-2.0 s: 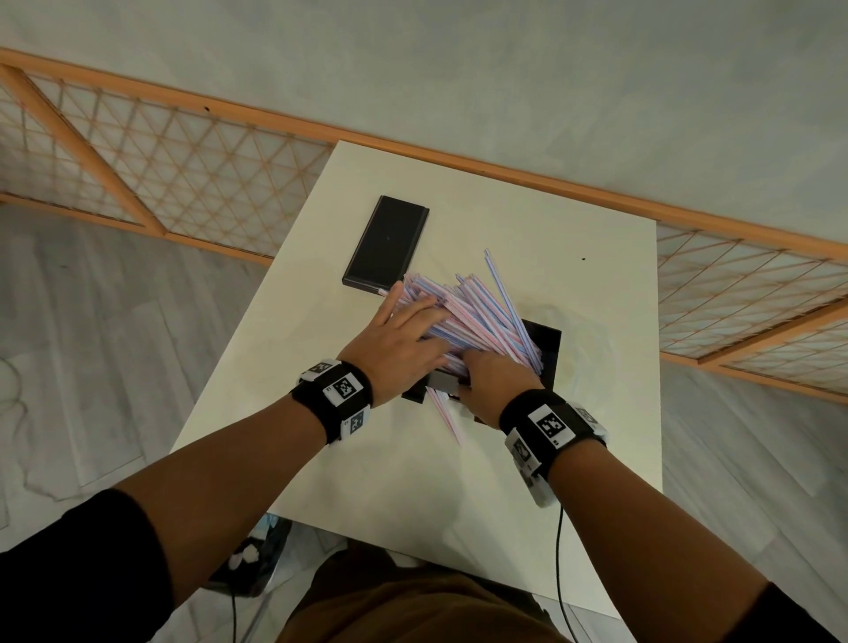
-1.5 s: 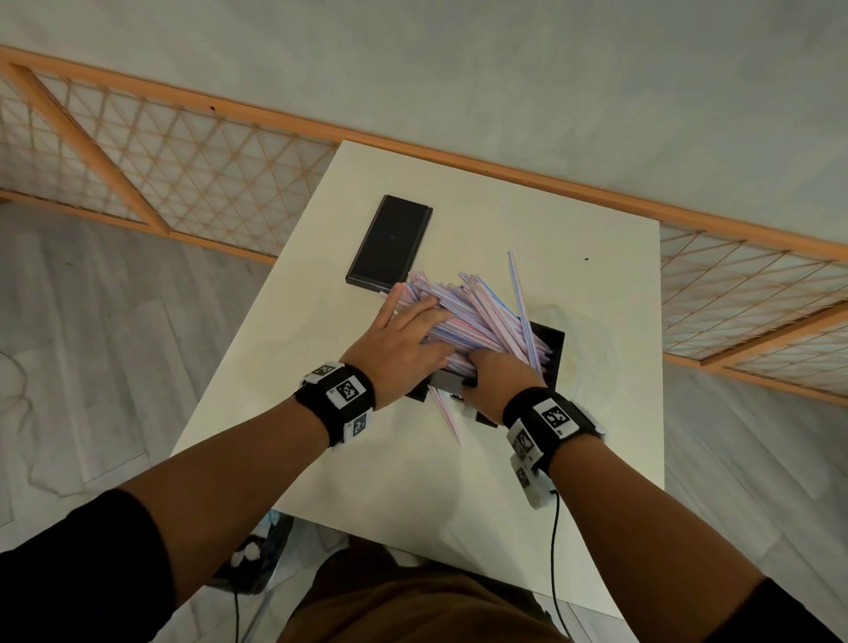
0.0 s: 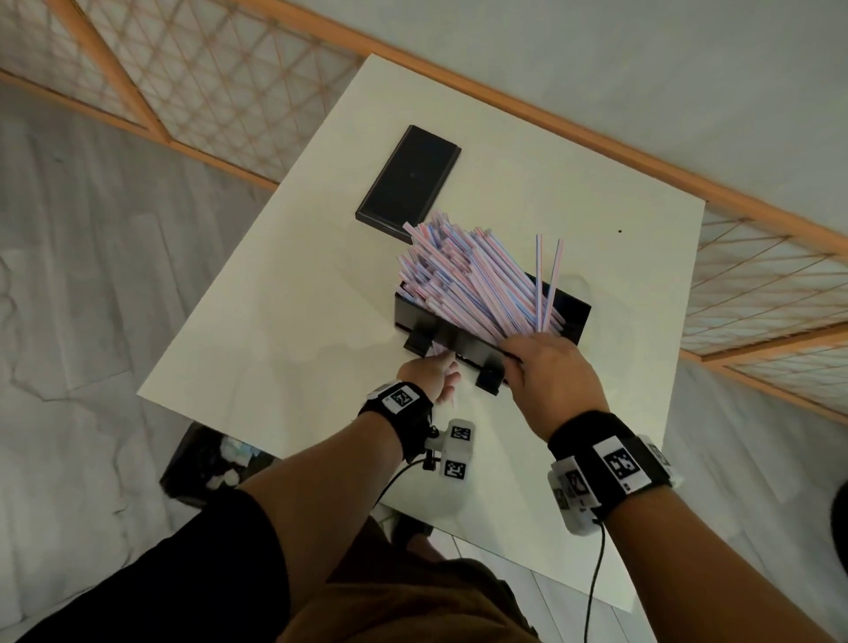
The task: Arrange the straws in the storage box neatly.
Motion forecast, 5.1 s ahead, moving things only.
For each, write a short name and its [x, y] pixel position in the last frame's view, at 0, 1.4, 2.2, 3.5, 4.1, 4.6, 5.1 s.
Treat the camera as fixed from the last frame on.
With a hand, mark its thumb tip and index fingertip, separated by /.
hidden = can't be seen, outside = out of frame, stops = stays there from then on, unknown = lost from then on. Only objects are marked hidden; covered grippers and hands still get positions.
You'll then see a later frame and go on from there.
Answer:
black storage box: [488, 331] [493, 331] [494, 331] [491, 328] [490, 329] [507, 335] [507, 335]
large pile of striped straws: [469, 282] [469, 282] [476, 275] [479, 283] [479, 283] [479, 283] [489, 289]
few loose striped straws: [439, 353] [502, 330] [462, 310] hidden hidden hidden hidden
few loose striped straws: hidden hidden hidden [451, 357] [393, 400] [528, 302] [514, 314]
left hand: [452, 355]/[452, 364] [478, 321]/[486, 319] [426, 234]/[427, 229] [448, 361]/[447, 367] [361, 429]/[351, 445] [426, 310]/[445, 303] [456, 287]/[468, 280]
right hand: [510, 360]/[508, 362] [531, 347]/[526, 341] [495, 325]/[498, 326] [511, 357]/[502, 343] [510, 357]/[500, 345] [598, 314]/[610, 283] [543, 350]/[535, 331]

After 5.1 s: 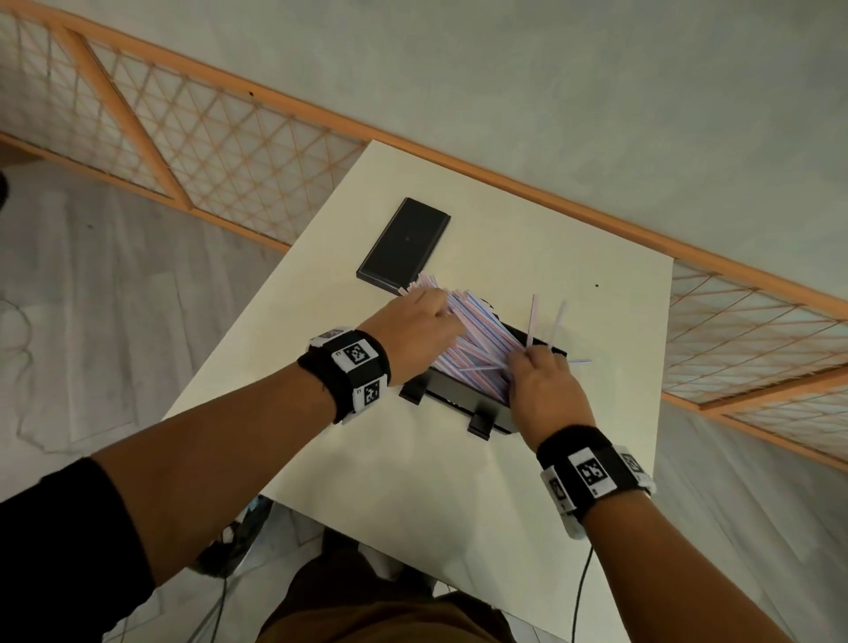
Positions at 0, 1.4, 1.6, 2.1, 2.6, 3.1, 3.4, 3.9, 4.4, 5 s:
large pile of striped straws: [473, 338] [452, 322] [456, 327] [466, 331] [471, 330] [478, 331] [475, 334] [483, 331] [470, 331] [474, 324]
left hand: [443, 337]/[454, 331] [456, 331]/[409, 276] [464, 338]/[407, 274] [485, 357]/[424, 284] [486, 354]/[428, 284] [489, 344]/[435, 275] [481, 345]/[428, 276] [483, 349]/[426, 280] [463, 351]/[414, 295] [481, 343]/[416, 279]
right hand: [525, 394]/[518, 376] [452, 348]/[453, 338] [473, 363]/[485, 339] [464, 395]/[475, 371] [454, 400]/[459, 369] [455, 392]/[476, 369] [462, 398]/[473, 356] [447, 392]/[463, 364] [456, 399]/[469, 365] [434, 394]/[444, 341]

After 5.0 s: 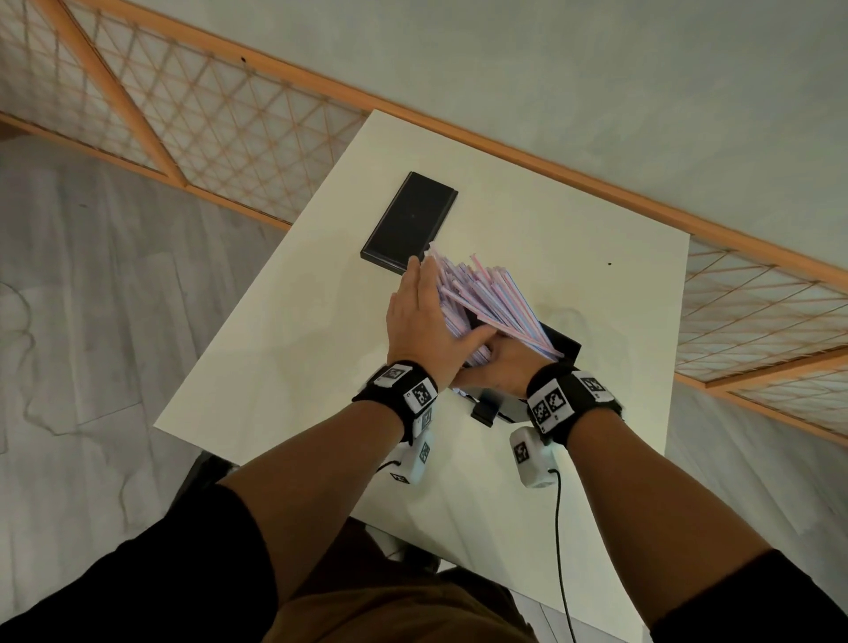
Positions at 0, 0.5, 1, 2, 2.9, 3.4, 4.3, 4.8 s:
black storage box: [501, 367] [501, 367] [501, 371] [496, 370] [461, 389] stops
large pile of striped straws: [486, 308] [490, 307] [486, 313] [479, 340] [455, 357] [466, 347] [473, 343] [474, 346]
left hand: [494, 327]/[425, 260] [492, 323]/[427, 262] [492, 320]/[416, 264] [489, 330]/[474, 309] [438, 301]/[435, 286] [474, 364]/[417, 282] [450, 333]/[416, 299] [439, 348]/[413, 296]
right hand: [445, 380]/[453, 324] [439, 375]/[447, 331] [449, 374]/[474, 336] [501, 359]/[496, 355] [489, 377]/[494, 347] [440, 435]/[445, 394] [433, 401]/[438, 378] [447, 406]/[458, 389]

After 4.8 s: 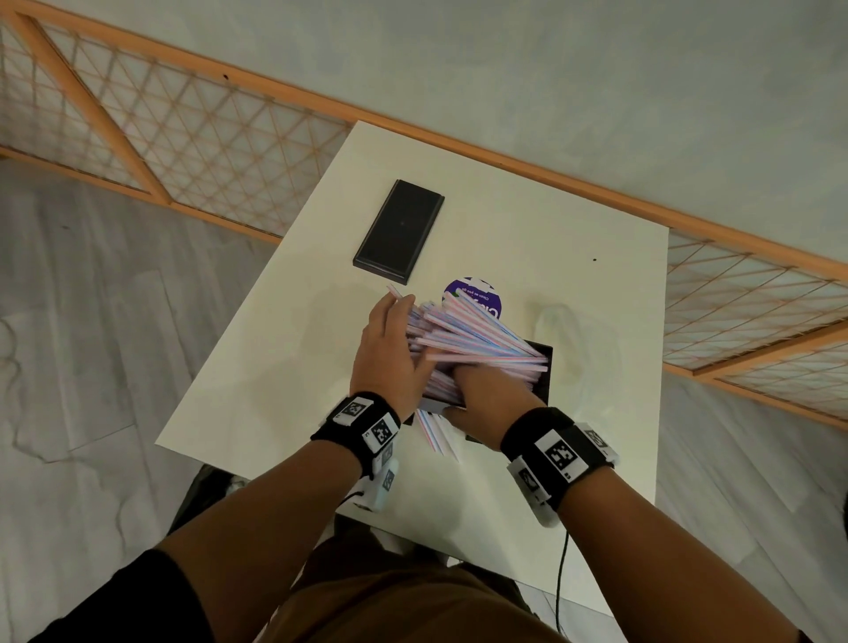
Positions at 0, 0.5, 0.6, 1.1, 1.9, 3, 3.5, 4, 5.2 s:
large pile of striped straws: [470, 345] [455, 352] [457, 351] [445, 353] [438, 357] [436, 362] [433, 370] stops
thick handful of striped straws: hidden hidden hidden hidden hidden [435, 334] [420, 321] [407, 325] [409, 275]
left hand: [436, 349]/[409, 300] [431, 334]/[393, 291] [451, 348]/[403, 292] [404, 287]/[370, 270] [432, 293]/[404, 316] [439, 307]/[430, 308] [409, 268]/[386, 290] [402, 268]/[384, 287] [405, 338]/[359, 299]
right hand: [448, 404]/[457, 388] [482, 396]/[482, 367] [478, 395]/[477, 375] [466, 380]/[480, 375] [478, 362]/[483, 346] [464, 346]/[465, 346] [475, 353]/[477, 337] [390, 313]/[409, 278] [375, 272]/[381, 279]

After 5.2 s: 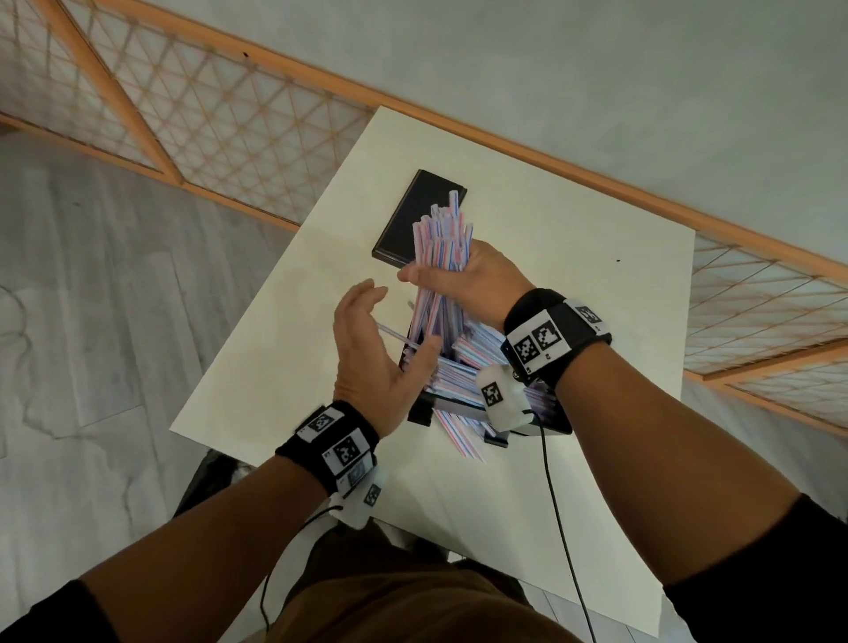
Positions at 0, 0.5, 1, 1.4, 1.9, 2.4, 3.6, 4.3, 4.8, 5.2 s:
black storage box: [484, 386] [484, 386] [484, 386] [484, 386] [484, 386] [484, 386] [484, 386] [484, 386] [489, 377] [492, 369]
large pile of striped straws: [466, 374] [473, 375] [484, 388] [484, 388] [484, 388] [488, 370] [496, 373] [478, 363] [469, 363] [481, 357]
thick handful of striped straws: [440, 272] [482, 230] [565, 208] [450, 329] [457, 339] hidden hidden hidden hidden hidden
small bunch of striped straws: [458, 432] [458, 432] [458, 432] [458, 432] [458, 432] [458, 432] [458, 432] [458, 432] [466, 430] [476, 423]
left hand: [433, 338]/[386, 294] [465, 347]/[411, 301] [436, 322]/[437, 318] [382, 282]/[405, 282] [444, 306]/[435, 295] [453, 302]/[454, 311] [493, 370]/[494, 339] [388, 406]/[391, 413] [469, 421]/[464, 444] [505, 417]/[486, 433]
right hand: [406, 268]/[410, 275] [455, 206]/[448, 222] [516, 211]/[518, 220] [432, 345]/[441, 330] [433, 358]/[442, 315] [466, 366]/[478, 295] [510, 357]/[505, 340] [483, 415]/[482, 396] [497, 372]/[497, 346] [539, 389]/[538, 359]

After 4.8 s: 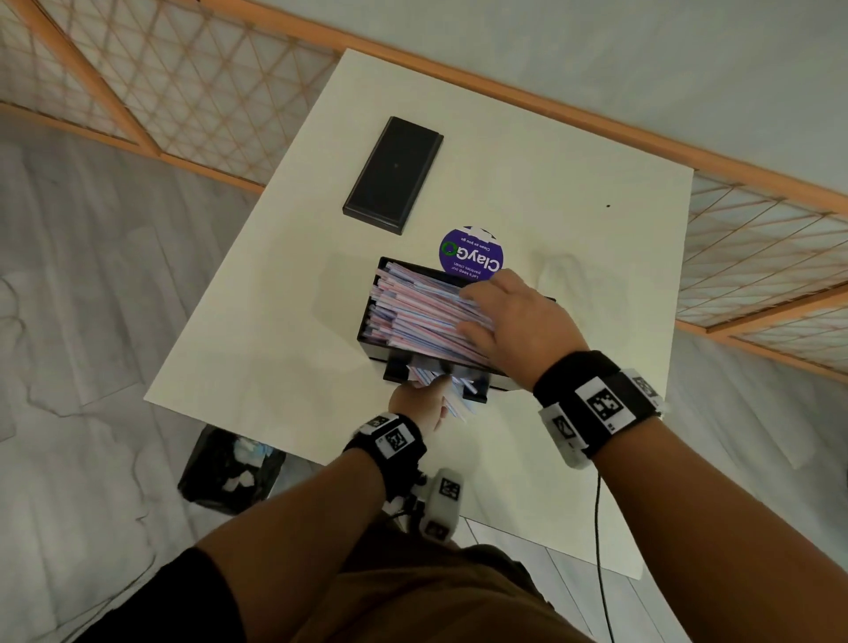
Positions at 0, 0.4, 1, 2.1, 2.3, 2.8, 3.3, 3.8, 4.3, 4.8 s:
black storage box: [453, 329] [460, 321] [464, 314] [468, 315] stops
large pile of striped straws: [435, 316] [449, 310] [452, 301] [462, 302] [463, 304] [463, 308] [491, 316] [491, 316] [495, 311] [473, 299]
small bunch of striped straws: [440, 387] [452, 380] [445, 381] [451, 382] [444, 392] [462, 441] [505, 363] [488, 299] [485, 310] hidden
single striped straw: hidden hidden hidden hidden hidden hidden [458, 373] [458, 373] [458, 373] [482, 380]
left hand: [447, 378]/[440, 401] [482, 373]/[465, 390] [467, 373]/[464, 390] [460, 368]/[457, 380] [451, 389]/[453, 402] [458, 477]/[449, 494] [434, 393]/[419, 405] [456, 292]/[449, 300] [437, 301]/[445, 288] [481, 372]/[455, 383]
right hand: [464, 323]/[465, 297] [512, 341]/[511, 310] [511, 338]/[510, 314] [520, 331]/[515, 310] [520, 329]/[516, 308] [521, 330]/[518, 310] [579, 331]/[581, 303] [570, 366]/[574, 339] [545, 342]/[529, 321] [484, 351]/[483, 339]

